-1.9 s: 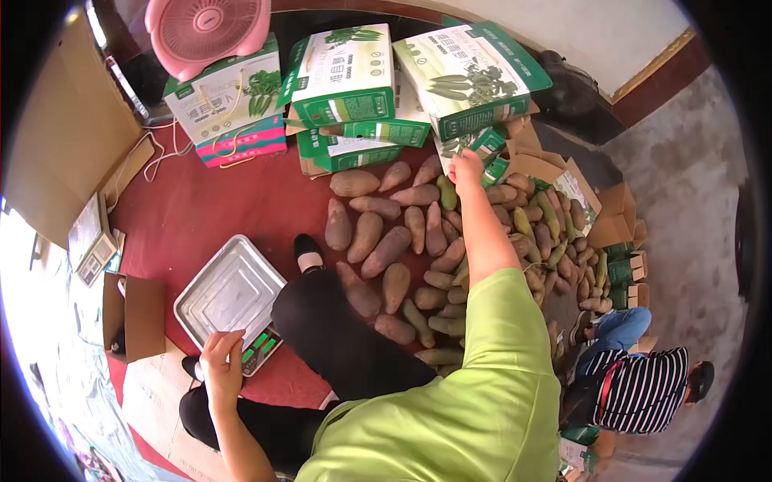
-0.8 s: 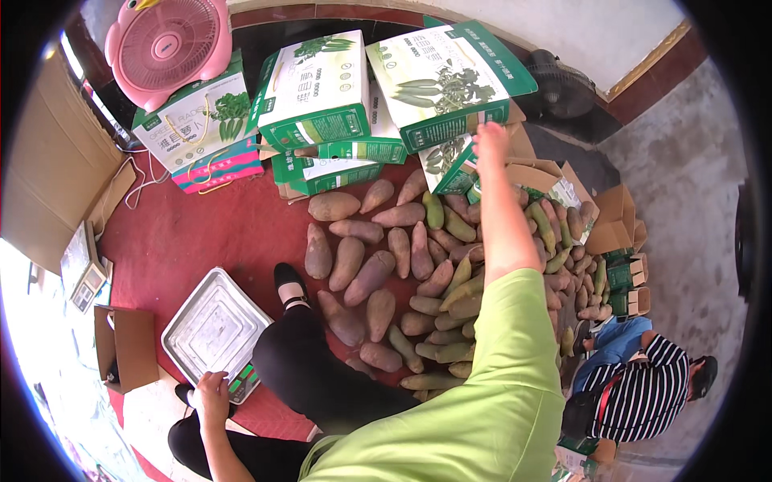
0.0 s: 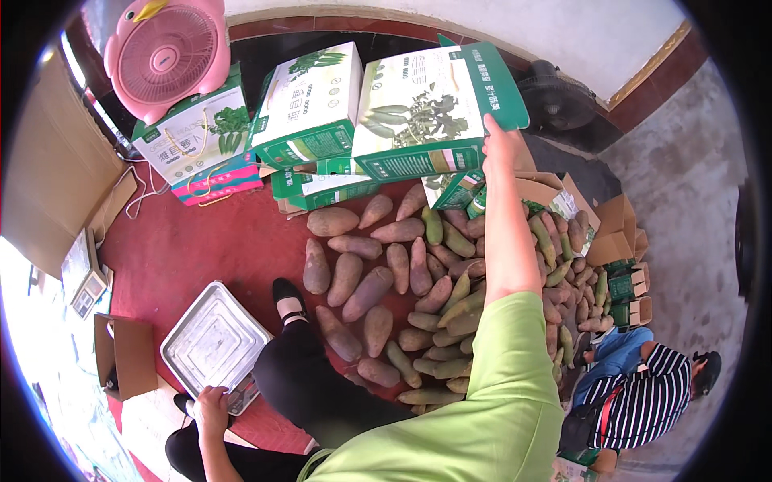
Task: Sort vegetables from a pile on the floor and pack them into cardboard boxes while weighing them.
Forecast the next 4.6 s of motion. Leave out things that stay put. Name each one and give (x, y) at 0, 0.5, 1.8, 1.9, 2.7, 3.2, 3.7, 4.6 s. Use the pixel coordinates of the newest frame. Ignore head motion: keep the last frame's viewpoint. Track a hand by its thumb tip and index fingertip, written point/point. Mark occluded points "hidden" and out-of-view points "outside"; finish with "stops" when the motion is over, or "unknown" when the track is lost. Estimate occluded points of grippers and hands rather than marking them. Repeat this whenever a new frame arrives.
green and white cardboard gift box: (437, 108) (493, 183) (158, 350) (161, 347) (166, 352) (167, 351) (164, 353) (165, 366)
thick green radish: hidden (476, 326) (476, 326) (476, 326) (476, 326) (476, 326) (465, 307) (129, 345)
left hand: (224, 397)/(225, 392) (222, 395)/(223, 389) (218, 403)/(204, 380) (210, 404)/(199, 385) (177, 416)/(169, 396) (183, 420)/(177, 395) (186, 423)/(181, 397) (201, 408)/(190, 390)
right hand: (486, 113)/(492, 114) (576, 118)/(580, 122) (227, 332)/(224, 325) (235, 328)/(233, 319) (351, 350)/(350, 346) (439, 337)/(433, 322) (462, 322)/(457, 315) (160, 316)/(139, 246)

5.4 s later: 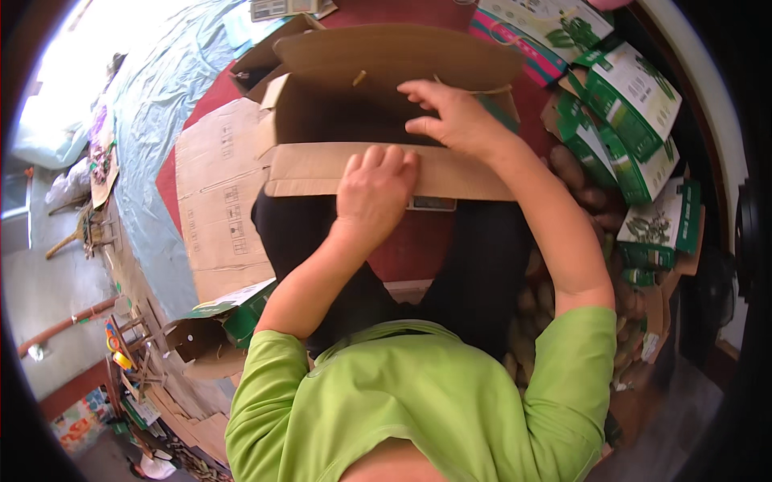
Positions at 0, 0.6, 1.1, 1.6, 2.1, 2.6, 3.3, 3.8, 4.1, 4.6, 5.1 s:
green and white cardboard gift box: (386, 114) (400, 113) (406, 110) (404, 132) (402, 118) (397, 119) (389, 110) (404, 106) (401, 104) (398, 109) (402, 111)
green radish: hidden (559, 370) (559, 370) (560, 349) (569, 295) (528, 83) hidden hidden hidden hidden hidden
green radish: (566, 362) (566, 362) (566, 362) (566, 362) (566, 362) (566, 362) (566, 362) (566, 362) (566, 362) (563, 348) (574, 319)
left hand: (401, 177)/(416, 156) (366, 166)/(398, 144) (361, 166)/(397, 139) (379, 168)/(403, 148) (391, 169)/(407, 147) (392, 171)/(407, 148) (359, 166)/(385, 145) (341, 160)/(377, 136) (339, 156)/(379, 131) (345, 169)/(379, 141) (371, 167)/(393, 145)
right hand: (414, 130)/(408, 89) (494, 282)/(496, 277) (528, 346)/(536, 332) (544, 363)/(547, 356) (561, 301)/(577, 293) (524, 86)/(552, 52) (426, 93)/(434, 59) (498, 264)/(502, 259) (510, 312)/(515, 304) (544, 346)/(547, 336) (552, 331)/(569, 321)

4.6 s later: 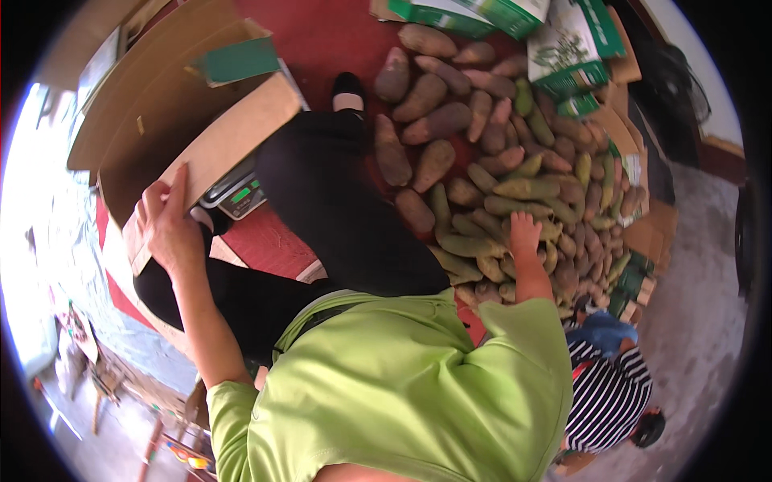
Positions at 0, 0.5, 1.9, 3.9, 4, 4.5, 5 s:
green and white cardboard gift box: (181, 127) (178, 129) (170, 143) (181, 114) (182, 115) (184, 104) (178, 119)
green radish: (533, 227) (524, 193) hidden hidden hidden hidden hidden
long curved green radish: (527, 189) (527, 189) (527, 189) (527, 189) (527, 189) (528, 189) (504, 153)
left hand: (176, 210)/(182, 166) (188, 194)/(190, 162) (184, 195)/(190, 164) (170, 204)/(175, 164) (170, 204)/(175, 164) (175, 203)/(179, 165) (185, 199)/(190, 166)
right hand: (518, 231)/(515, 219) (516, 211)/(528, 193) (136, 153)/(138, 124) (485, 212)/(483, 199) (485, 208)/(484, 196) (493, 204)/(493, 193) (518, 156)/(538, 141)

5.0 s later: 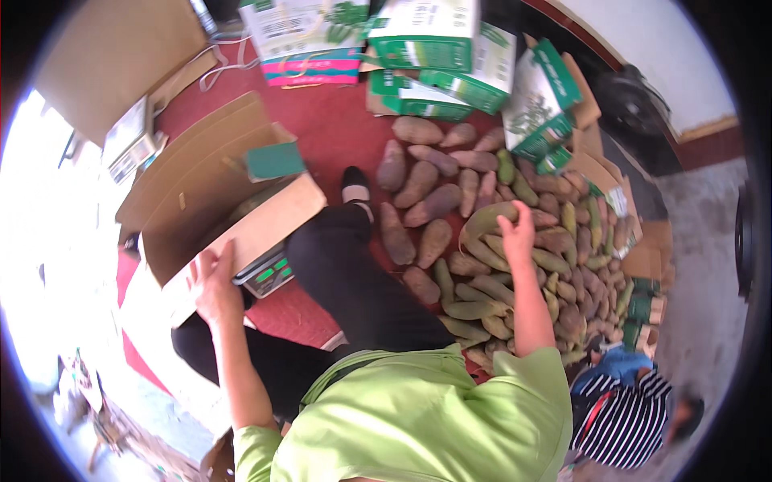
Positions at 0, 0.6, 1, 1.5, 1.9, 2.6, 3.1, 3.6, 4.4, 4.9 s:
long curved green radish: (487, 219) (255, 88) (243, 190) hidden hidden hidden hidden hidden hidden hidden
short green radish: (468, 310) hidden hidden hidden hidden (464, 309) (439, 247) (223, 199) hidden hidden
right hand: (499, 219)/(513, 201) (305, 78)/(332, 23) (243, 139)/(257, 107) (416, 258)/(421, 247) (455, 300)/(460, 286) (482, 319)/(480, 300) (458, 271)/(463, 247) (285, 200)/(270, 161) (388, 191)/(392, 178) (488, 254)/(490, 238)

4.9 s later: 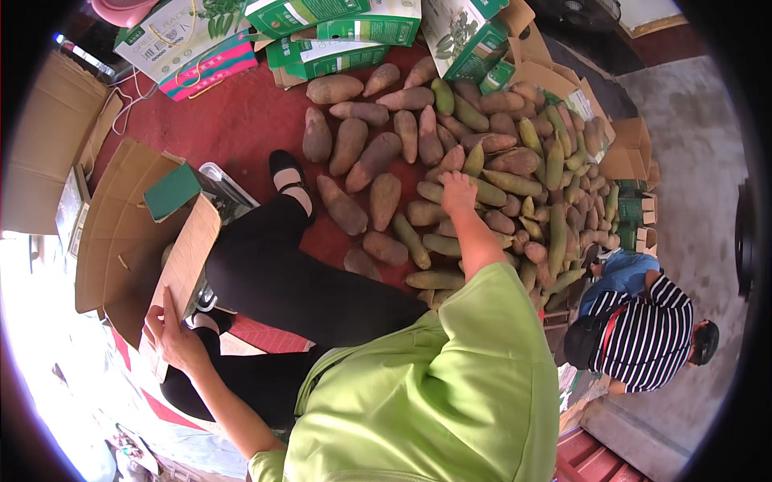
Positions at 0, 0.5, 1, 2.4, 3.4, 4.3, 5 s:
green and white cardboard gift box: (145, 241) (151, 252) (151, 264) (159, 281) (153, 252) (156, 253) (163, 284)
tapered green radish: (478, 189) (477, 189) (472, 167) (175, 227) stops
green radish: hidden hidden hidden hidden (474, 236) (440, 199) (371, 175)
right hand: (450, 196)/(447, 177) (460, 188)/(456, 179) (468, 185)/(466, 166) (159, 184)/(141, 152) (442, 240)/(443, 230) (448, 210)/(448, 187) (398, 186)/(390, 159)

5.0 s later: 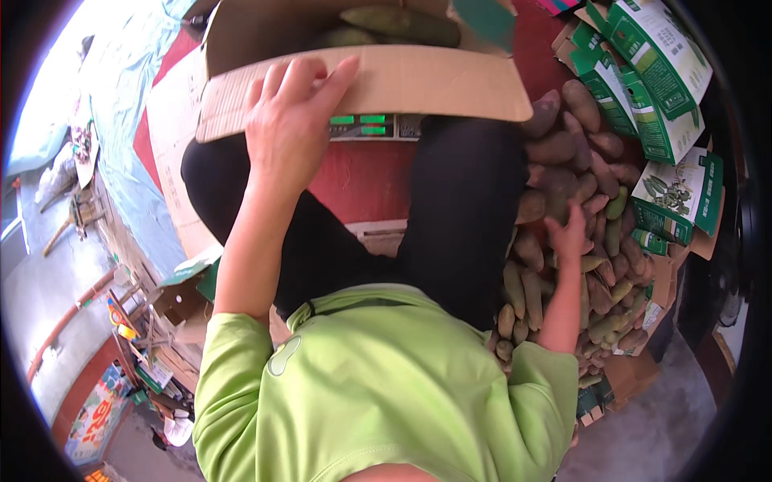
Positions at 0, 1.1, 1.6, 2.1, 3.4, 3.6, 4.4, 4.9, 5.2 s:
green and white cardboard gift box: (356, 54) (313, 84) (363, 82) (364, 39) (346, 36) (345, 34) (323, 49) (327, 57) (335, 48)
green radish: (514, 287) (514, 287) (514, 287) (514, 287) (524, 246) (549, 233) (341, 26) stops
left hand: (319, 100)/(354, 64) (320, 97)/(336, 65) (327, 95)/(348, 64) (313, 89)/(335, 59) (311, 102)/(325, 67) (307, 97)/(322, 64) (307, 92)/(314, 61) (300, 89)/(305, 54) (276, 82)/(280, 51)
right hand: (549, 220)/(567, 199) (322, 6)/outside (577, 174)/(584, 164) (536, 256)/(544, 250) (516, 260)/(532, 244) (547, 237)/(567, 224) outside (549, 145)/(548, 141) (546, 138)/(542, 139)

